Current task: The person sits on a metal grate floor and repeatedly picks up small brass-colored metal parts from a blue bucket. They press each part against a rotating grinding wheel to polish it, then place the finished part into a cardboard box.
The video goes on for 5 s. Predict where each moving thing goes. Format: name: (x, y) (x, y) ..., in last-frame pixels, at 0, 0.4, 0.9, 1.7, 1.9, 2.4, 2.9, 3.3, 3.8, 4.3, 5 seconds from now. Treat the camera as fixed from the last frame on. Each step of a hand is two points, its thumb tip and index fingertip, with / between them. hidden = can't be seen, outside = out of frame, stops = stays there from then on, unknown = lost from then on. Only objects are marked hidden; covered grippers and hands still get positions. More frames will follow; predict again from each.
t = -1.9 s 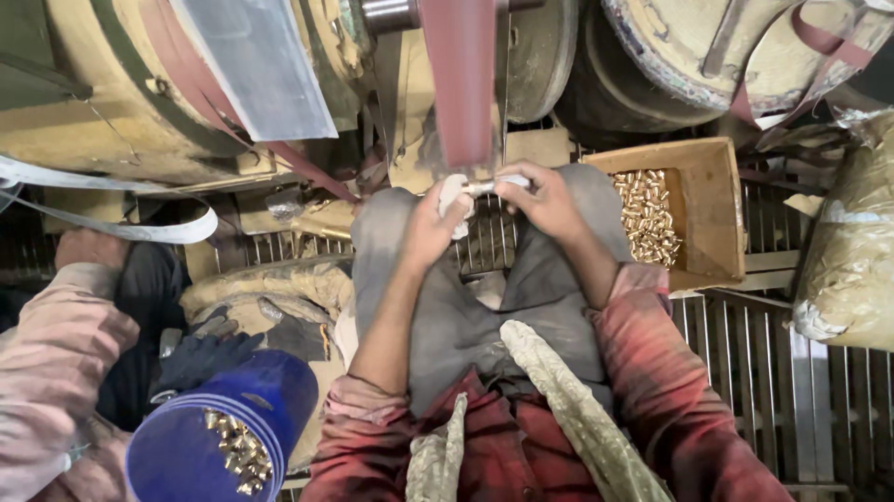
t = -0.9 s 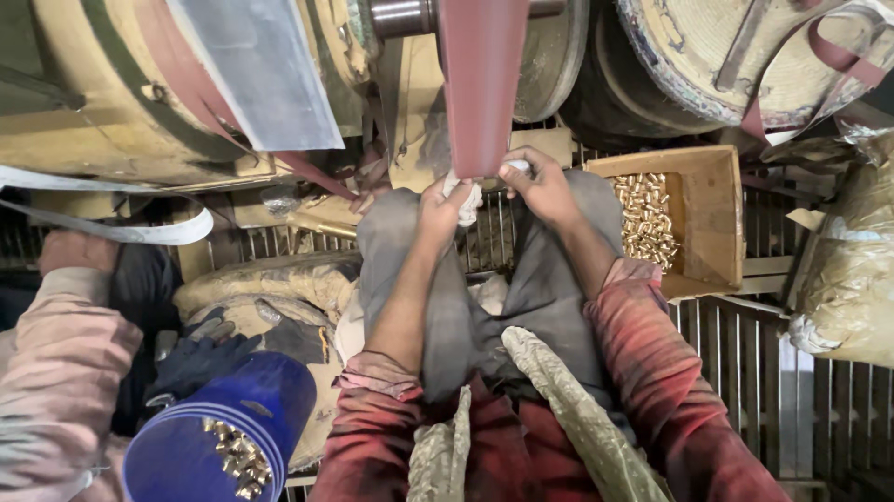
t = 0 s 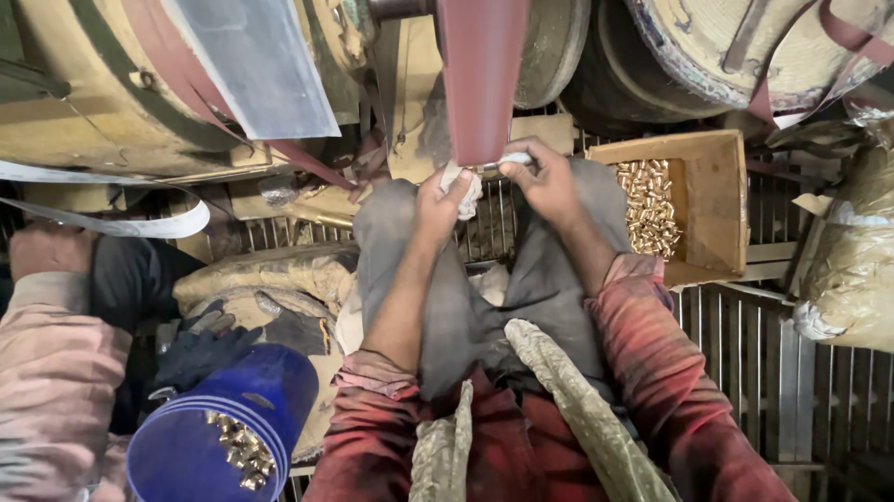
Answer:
metal holder rod with white wrapped handle: (511, 159) (523, 156) (498, 164) (518, 156) (522, 157) (499, 193) (565, 199) (618, 204) (684, 210) (440, 310) (467, 276)
small white rag: (465, 191) (467, 190) (462, 187) (469, 193) (468, 193) (461, 201) (283, 324) (227, 396) (195, 406) (399, 338) (369, 300)
small brass part: (475, 167) (473, 167) (470, 166) (475, 176) (476, 179) (478, 186) hidden hidden hidden hidden hidden
small brass part: hidden hidden hidden hidden hidden hidden hidden hidden hidden (402, 320) (439, 272)
left hand: (467, 171)/(475, 166) (470, 170)/(477, 165) (466, 168)/(473, 169) (471, 171)/(478, 168) (470, 169)/(477, 164) (474, 191)/(480, 179) (305, 328)/(281, 307) (216, 411)/(209, 412) (212, 400)/(202, 404) (390, 347)/(387, 315) (361, 313)/(367, 278)
right hand: (499, 163)/(502, 151) (505, 148)/(500, 155) (507, 142)/(500, 157) (499, 160)/(501, 153) (501, 152)/(500, 153) (503, 177)/(497, 189) (684, 207)/(673, 217) (663, 223)/(661, 231) (664, 215)/(666, 211) (443, 324)/(435, 295) (462, 274)/(453, 269)

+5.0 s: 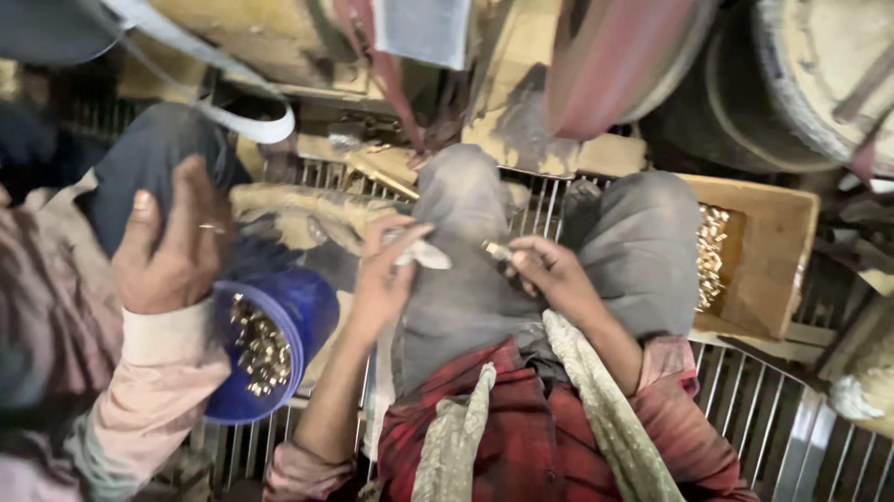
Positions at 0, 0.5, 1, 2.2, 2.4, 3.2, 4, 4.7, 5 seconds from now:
metal holder rod with white wrapped handle: (520, 261) (613, 242) (562, 284) (572, 332) (576, 326) hidden hidden (577, 248) (594, 240)
small white rag: (423, 254) (407, 242) (515, 278) (554, 302) (557, 297) (563, 273) (528, 254) (490, 234) (427, 215)
small brass part: (493, 250) (592, 224) (522, 264) (560, 299) (566, 292) hidden hidden (546, 229) (558, 221)
long flat metal blade: (866, 81) (866, 81) (866, 81) hidden hidden (295, 281) hidden hidden hidden
left hand: (411, 265)/(429, 231) (423, 248)/(412, 220) (534, 276)/(533, 249) (578, 316)/(576, 305) (580, 308)/(576, 293) (577, 300)/(582, 282) (539, 254)/(540, 242) (474, 206)/(491, 190) (438, 220)/(428, 195)
right hand: (516, 257)/(507, 251) (608, 242)/(600, 229) (550, 295)/(555, 269) outside/(887, 93) (854, 152)/(835, 174) (347, 311)/(349, 295) (510, 259)/(494, 246) (584, 267)/(568, 241) (602, 261)/(593, 231)

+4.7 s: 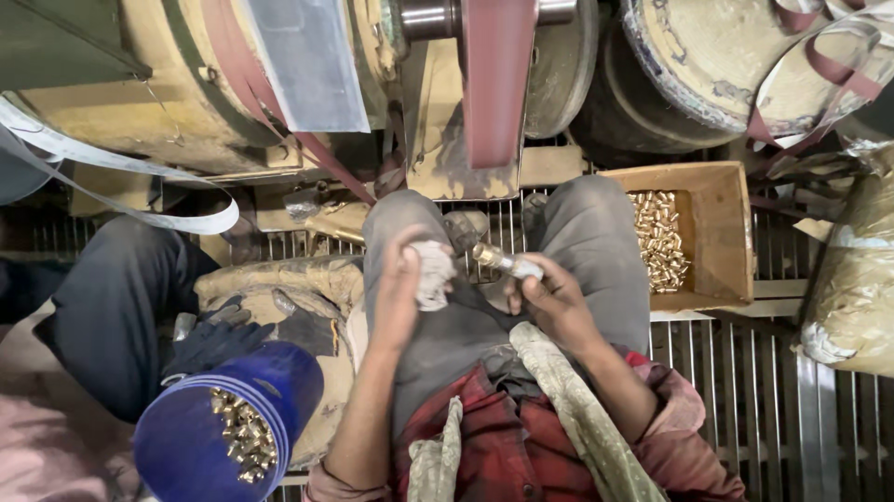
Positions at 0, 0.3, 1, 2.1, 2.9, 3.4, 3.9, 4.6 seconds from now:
metal holder rod with white wrapped handle: (520, 266) (531, 256) (524, 228) (526, 170) (523, 182) (532, 173) (522, 186) (524, 177)
small white rag: (432, 273) (377, 267) (473, 245) (480, 202) stops
small brass part: (487, 255) (495, 246) (490, 232) hidden (489, 185) (490, 189) (490, 193) (489, 184)
left hand: (409, 252)/(424, 232) (388, 270)/(374, 248) (487, 240)/(487, 224) (486, 180)/(492, 174) (486, 193)/(490, 190) (487, 185)/(493, 181) (486, 200)/(488, 188) (486, 186)/(492, 178)
right hand: (529, 283)/(511, 262) (542, 274)/(529, 247) (524, 241)/(519, 222) (511, 170)/(510, 164) (519, 180)/(516, 179) (513, 168)/(512, 171) (515, 189)/(516, 174) (512, 177)/(516, 167)

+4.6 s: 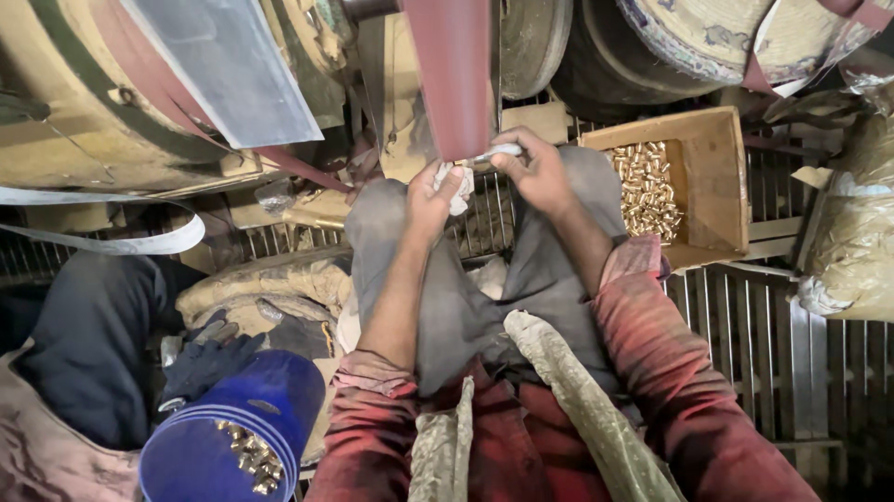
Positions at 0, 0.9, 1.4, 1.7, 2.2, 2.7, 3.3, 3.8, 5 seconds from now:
metal holder rod with white wrapped handle: (500, 152) (489, 157) (499, 152) (508, 149) (512, 145) (493, 146) (577, 227) (674, 246) (488, 247)
small white rag: (457, 187) (456, 188) (459, 187) (461, 188) (461, 188) (457, 180) (452, 231) (438, 247) (425, 247)
small brass part: (464, 163) (464, 163) (464, 160) (465, 159) (465, 156) (465, 153) (583, 194) hidden hidden
left hand: (461, 166)/(466, 155) (461, 167)/(464, 158) (463, 162)/(467, 155) (463, 166)/(469, 156) (462, 166)/(468, 156) (461, 153)/(469, 146) (455, 227)/(454, 204) (445, 240)/(443, 221) (420, 250)/(421, 233)
right hand: (487, 154)/(491, 141) (496, 130)/(494, 147) (487, 154)/(491, 144) (488, 150)/(490, 143) (495, 131)/(490, 147) (493, 98)/(488, 139) (588, 210)/(565, 210) (652, 233)/(655, 236) (467, 257)/(465, 225)

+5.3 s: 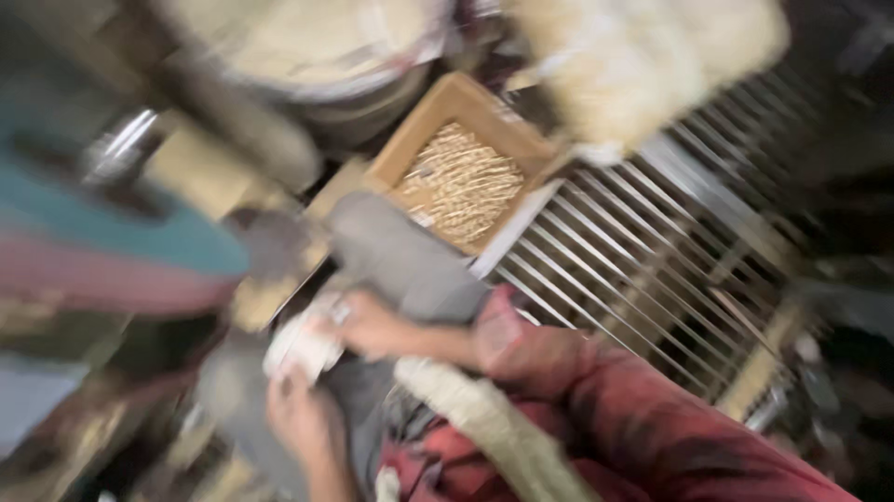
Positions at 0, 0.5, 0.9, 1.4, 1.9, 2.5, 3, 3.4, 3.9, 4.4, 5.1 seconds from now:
metal holder rod with white wrapped handle: (339, 311) (334, 322) (309, 336) (338, 324) (337, 330) (332, 309) (313, 410) (338, 388) (310, 308) (336, 287) (306, 281)
small white rag: (303, 344) (283, 358) (277, 390) outside outside outside (306, 440) (314, 417) (279, 433) (242, 449) (289, 327)
small brass part: hidden hidden hidden hidden hidden hidden (304, 430) (325, 406) (285, 311) (309, 307) (286, 307)
left hand: (290, 361)/(294, 352) (287, 338)/(274, 326) (294, 376)/(265, 368) outside outside outside (322, 435)/(296, 421) (327, 415)/(314, 406) (221, 432)/(220, 433) (250, 450)/(228, 437) (286, 318)/(284, 303)
right hand: (310, 327)/(311, 323) (309, 336)/(303, 333) (288, 352)/(281, 349) (305, 329)/(300, 326) (308, 343)/(313, 342) (326, 333)/(333, 319) (324, 415)/(301, 408) (328, 385)/(328, 378) (318, 321)/(303, 301) (334, 304)/(324, 288) (308, 290)/(299, 276)

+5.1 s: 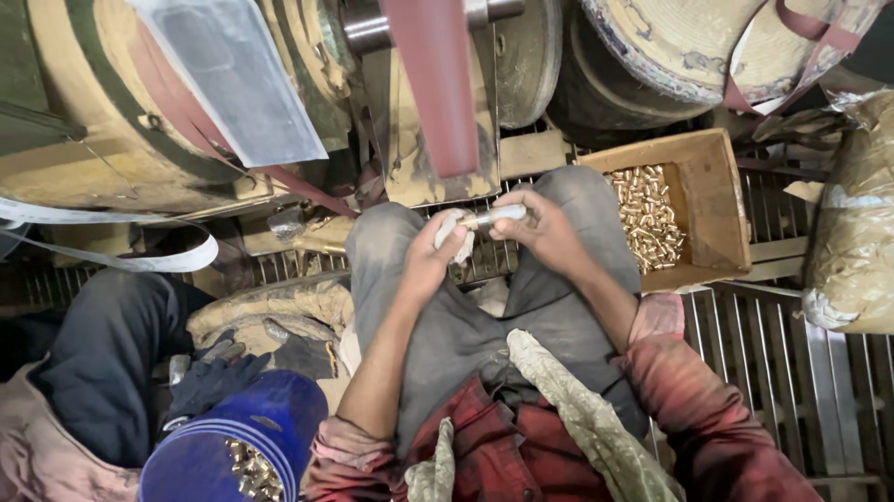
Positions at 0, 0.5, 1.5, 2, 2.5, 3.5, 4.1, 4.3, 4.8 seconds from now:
metal holder rod with white wrapped handle: (501, 215) (497, 174) (494, 201) (497, 176) (500, 166) (496, 175) (505, 172) (491, 173) (499, 176)
small white rag: (455, 237) (457, 203) (452, 218) (457, 204) stops
small brass part: (468, 222) (464, 184) (468, 204) (465, 185) stops
left hand: (463, 230)/(463, 215) (460, 189)/(467, 188) (460, 211)/(457, 195) (457, 191)/(463, 188) (458, 185)/(464, 177) (458, 189)/(461, 180) (460, 189)/(465, 182) (460, 185)/(465, 179) (461, 191)/(463, 187)
right hand: (500, 224)/(497, 206) (484, 178)/(484, 165) (499, 182)/(494, 195) (486, 176)/(486, 173) (479, 168)/(480, 165) (486, 183)/(488, 170) (489, 161)/(485, 172) (488, 148)/(482, 168) (491, 182)/(494, 170)

